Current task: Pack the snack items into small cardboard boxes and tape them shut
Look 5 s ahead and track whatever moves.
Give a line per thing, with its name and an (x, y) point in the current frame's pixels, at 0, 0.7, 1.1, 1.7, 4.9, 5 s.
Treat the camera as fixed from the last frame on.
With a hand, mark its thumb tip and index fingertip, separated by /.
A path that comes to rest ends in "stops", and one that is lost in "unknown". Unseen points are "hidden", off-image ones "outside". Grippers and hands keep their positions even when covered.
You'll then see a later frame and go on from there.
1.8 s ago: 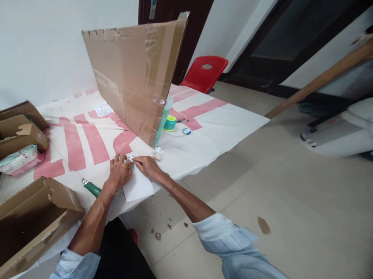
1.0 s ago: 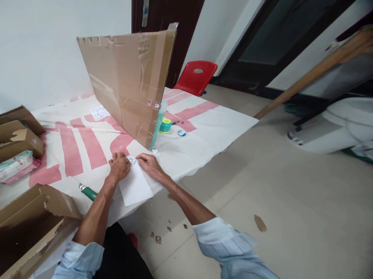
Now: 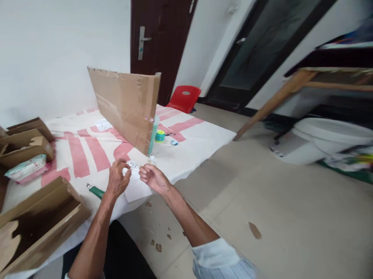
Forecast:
open empty cardboard box: (40, 223) (40, 223) (50, 229) (64, 245) (15, 188) (15, 188)
left hand: (128, 171)/(130, 171) outside (14, 265)/(12, 247) outside/(3, 262) unknown
right hand: (143, 166)/(151, 172) (86, 203)/(91, 194) (74, 219)/(78, 198) (89, 232)/(92, 205) (102, 197)/(102, 194) (102, 197)/(102, 195)

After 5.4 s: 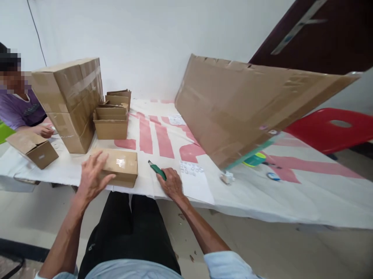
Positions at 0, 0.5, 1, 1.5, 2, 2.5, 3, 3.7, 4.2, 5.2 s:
small brown cardboard box: (114, 167) (119, 170) (128, 174) (137, 173) (137, 172) (132, 176) (127, 177) stops
green utility knife: (158, 170) (159, 172) hidden hidden hidden hidden hidden (165, 161) (127, 165) (134, 159)
left hand: (114, 173)/(109, 155) (105, 176)/(97, 153) (111, 187)/(105, 157) (127, 195)/(117, 159) (127, 192)/(119, 161) (116, 193)/(108, 169) (110, 192)/(103, 173) (110, 187)/(107, 173) stops
right hand: (159, 174)/(159, 172) (160, 174)/(160, 171) (150, 169)/(150, 159) (165, 167)/(160, 163) (165, 167)/(159, 163) (157, 169)/(154, 163) (149, 175)/(148, 163) (169, 167)/(167, 169) (127, 166)/(129, 169) (134, 160)/(138, 161)

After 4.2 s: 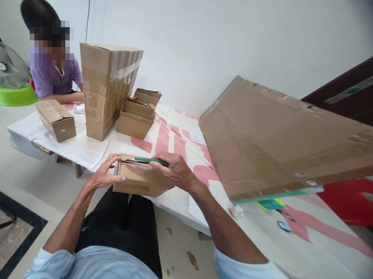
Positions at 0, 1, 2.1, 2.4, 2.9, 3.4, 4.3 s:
small brown cardboard box: (143, 176) (143, 175) (143, 169) (147, 172) (154, 172) (151, 173) (148, 172)
green utility knife: (150, 161) (157, 158) hidden hidden (177, 191) stops
left hand: (126, 179)/(125, 161) (125, 177)/(124, 161) (124, 182)/(124, 147) (125, 188)/(123, 152) (135, 190)/(132, 159) (129, 187)/(127, 170) (133, 167)/(136, 151)
right hand: (150, 162)/(149, 166) (157, 159)/(159, 161) (161, 175)/(160, 162) (160, 180)/(165, 174) (172, 183)/(181, 182) (169, 184)/(176, 188) (164, 187)/(153, 188)

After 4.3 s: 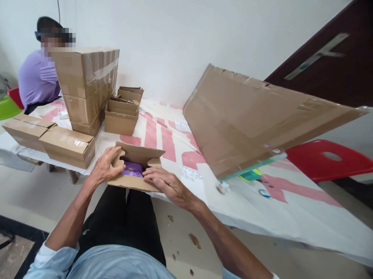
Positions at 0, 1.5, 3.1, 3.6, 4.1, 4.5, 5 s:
small brown cardboard box: (136, 167) (137, 166) (125, 148) (137, 156) stops
purple soft packet: (133, 169) (130, 166) (172, 152) (158, 168) (150, 153) (150, 150) (154, 137)
left hand: (122, 165)/(123, 150) (122, 181)/(117, 148) (117, 161)/(105, 138) (148, 179)/(145, 155) (142, 153)/(138, 148) (141, 149)/(137, 155) (144, 138)/(140, 142)
right hand: (151, 179)/(143, 182) (142, 174)/(141, 169) (187, 144)/(198, 156) (180, 166)/(163, 162) unknown

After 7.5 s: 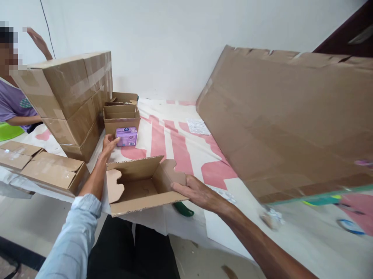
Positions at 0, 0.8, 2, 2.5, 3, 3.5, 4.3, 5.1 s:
small brown cardboard box: (146, 186) (119, 146) (117, 143) stops
small taped cardboard box: (55, 174) (55, 174) (57, 172) (60, 174) (120, 193) (118, 192) (123, 218) (118, 222)
green utility knife: (182, 208) (182, 208) (171, 192) (174, 189) (181, 189) (185, 194) (162, 273) (170, 204)
left hand: (118, 137)/(114, 137) (124, 160)/(118, 162) (72, 185)/(86, 153) (70, 185)/(88, 158) (142, 210)/(149, 173) (98, 207)/(94, 159) outside/(159, 277) (103, 226)/(105, 177)

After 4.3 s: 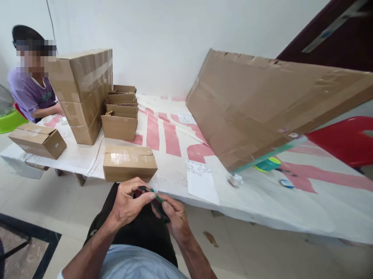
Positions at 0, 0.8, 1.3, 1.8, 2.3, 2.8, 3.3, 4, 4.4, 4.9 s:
green utility knife: (156, 201) (163, 166) (176, 170) stops
small white sticker label: hidden hidden (120, 164) (133, 165) (134, 166) (135, 166) (156, 149) (219, 172) (210, 168) (208, 169)
left hand: (157, 195)/(154, 194) (113, 182)/(111, 151) (128, 183)/(121, 150) (144, 182)/(133, 149) (145, 182)/(133, 150) (146, 181)/(134, 149) (140, 180)/(131, 148) (112, 174)/(102, 149) stops
right hand: (166, 201)/(157, 203) (153, 162)/(151, 156) (162, 158)/(159, 156) (135, 160)/(133, 161) (136, 160)/(136, 164) (138, 159)/(134, 163) (159, 148)/(159, 153) (218, 171)/(219, 174) (211, 170)/(210, 171) (208, 171)/(207, 171)

